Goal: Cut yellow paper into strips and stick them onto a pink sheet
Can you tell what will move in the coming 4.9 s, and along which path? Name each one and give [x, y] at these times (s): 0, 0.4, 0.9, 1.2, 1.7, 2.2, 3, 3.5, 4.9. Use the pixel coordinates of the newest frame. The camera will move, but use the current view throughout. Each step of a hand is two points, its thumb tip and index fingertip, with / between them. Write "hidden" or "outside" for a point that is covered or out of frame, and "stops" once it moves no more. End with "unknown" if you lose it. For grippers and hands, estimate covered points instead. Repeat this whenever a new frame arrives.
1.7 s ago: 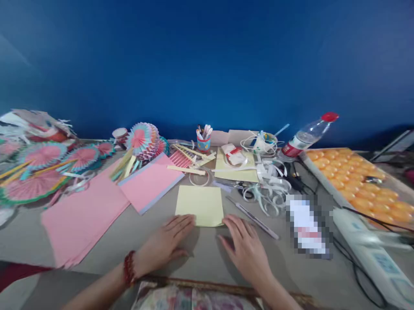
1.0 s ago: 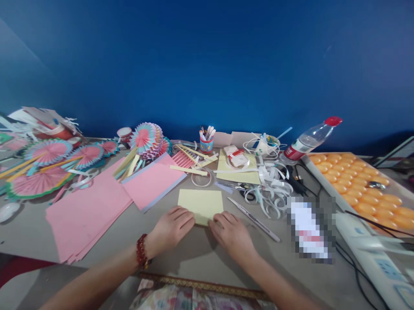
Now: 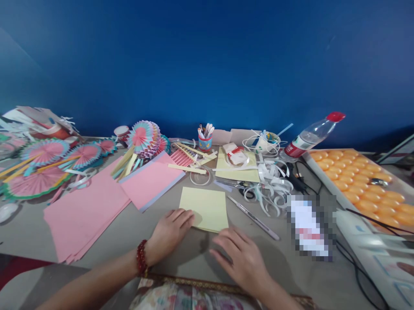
left hand: [186, 224]/[195, 218] [185, 227]/[189, 226] [185, 225]/[185, 229] [185, 219]/[183, 224] [184, 215]/[184, 219] [185, 217]/[182, 222] [185, 219]/[181, 224] [182, 220]/[182, 225] [182, 221]/[185, 224]
right hand: [214, 247]/[213, 244] [220, 233]/[218, 236] [213, 229]/[212, 233] [211, 224]/[212, 228] [212, 221]/[212, 224] [211, 221]/[211, 225] [211, 222]/[211, 225] [211, 222]/[211, 225] [212, 223]/[214, 228]

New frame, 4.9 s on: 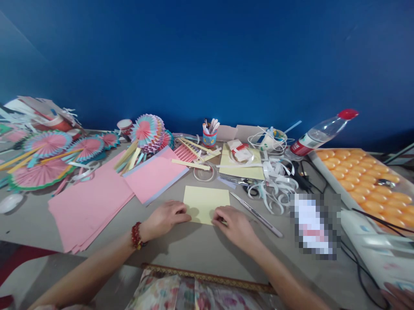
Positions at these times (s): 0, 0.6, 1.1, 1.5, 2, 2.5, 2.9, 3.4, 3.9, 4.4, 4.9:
left hand: [185, 216]/[188, 219] [186, 217]/[187, 219] [191, 227]/[199, 225] [195, 228]/[198, 226] [198, 235]/[209, 223] [197, 236]/[209, 223] [197, 234]/[209, 223] [198, 232]/[210, 223] [198, 231]/[210, 222] [198, 235]/[209, 223] [199, 240]/[207, 221]
right hand: [216, 219]/[217, 224] [216, 219]/[216, 222] [216, 220]/[217, 223] [223, 221]/[223, 225] [229, 221]/[230, 224] [229, 220]/[229, 224] [229, 220]/[230, 225] [230, 220]/[229, 225] [226, 228]/[213, 225] [255, 237]/[238, 232] [215, 238]/[211, 222]

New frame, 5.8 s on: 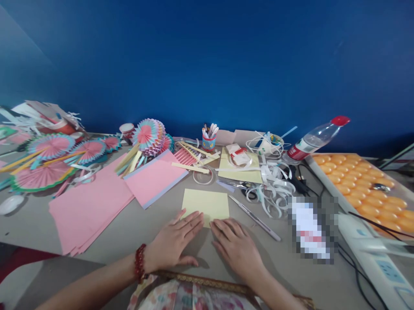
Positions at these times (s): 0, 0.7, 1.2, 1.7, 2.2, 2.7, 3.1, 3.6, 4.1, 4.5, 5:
yellow paper sheet: [206, 208] [206, 209] [205, 208] [206, 208] [204, 203] [214, 203] [206, 209] stops
left hand: [198, 264]/[205, 223] [180, 245]/[186, 220] [181, 222]/[183, 223] [184, 224]/[186, 222] [178, 209]/[185, 204] [202, 222]/[207, 219] [194, 224]/[197, 226] [194, 220]/[192, 224] [191, 214]/[188, 217] [190, 216]/[187, 219] [190, 217]/[187, 219]
right hand: [214, 239]/[210, 225] [233, 235]/[224, 227] [219, 228]/[215, 230] [216, 227]/[214, 230] [217, 220]/[214, 223] [212, 224]/[208, 227] [220, 230]/[216, 230] [219, 224]/[217, 228] [217, 220]/[217, 224] stops

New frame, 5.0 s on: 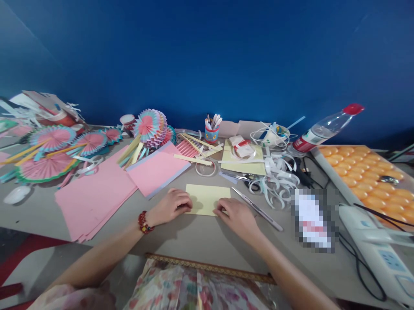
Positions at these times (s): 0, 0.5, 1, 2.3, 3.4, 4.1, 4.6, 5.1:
left hand: [193, 208]/[190, 210] [192, 207]/[190, 211] [192, 208]/[189, 211] [191, 209]/[201, 214] [190, 207]/[200, 213] [190, 208]/[201, 214] [190, 210]/[200, 214] [183, 214]/[195, 213]
right hand: [217, 209]/[219, 212] [218, 209]/[220, 213] [218, 209]/[220, 212] [220, 210]/[222, 214] [229, 211]/[229, 213] [228, 211]/[227, 215] [226, 217]/[213, 213] [220, 223]/[211, 217]

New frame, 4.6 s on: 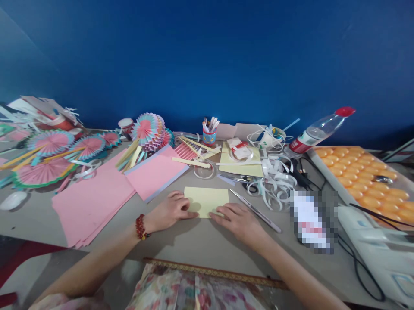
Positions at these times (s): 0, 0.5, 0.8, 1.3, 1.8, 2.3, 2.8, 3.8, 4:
left hand: [189, 213]/[199, 216] [181, 217]/[193, 216] [172, 223]/[184, 219] [206, 259]/[212, 214] [189, 254]/[194, 216] [189, 255]/[194, 216] [189, 252]/[194, 216] [182, 218]/[190, 214] [182, 216]/[188, 211]
right hand: [225, 220]/[212, 216] [219, 226]/[209, 219] [221, 226]/[210, 220] [219, 227]/[209, 220] [212, 229]/[205, 216] [230, 227]/[224, 214] [235, 229]/[227, 215] [220, 219]/[217, 220] [220, 219]/[216, 220]

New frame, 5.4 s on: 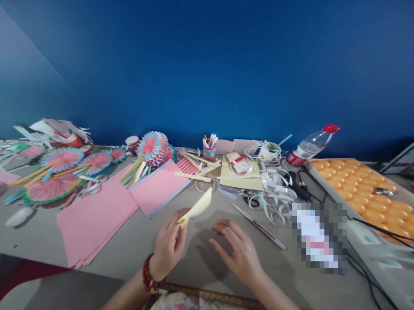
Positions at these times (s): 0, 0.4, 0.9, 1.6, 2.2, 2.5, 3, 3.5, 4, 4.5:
yellow paper sheet: [197, 207] [195, 219] [202, 220] stops
left hand: [184, 226]/[193, 217] [193, 231]/[207, 221] [193, 235]/[200, 232] [190, 228]/[189, 232] [188, 221]/[186, 225] stops
right hand: [216, 238]/[214, 232] [221, 239]/[211, 231] [224, 237]/[217, 238] [217, 235]/[214, 238] [217, 229]/[216, 234] stops

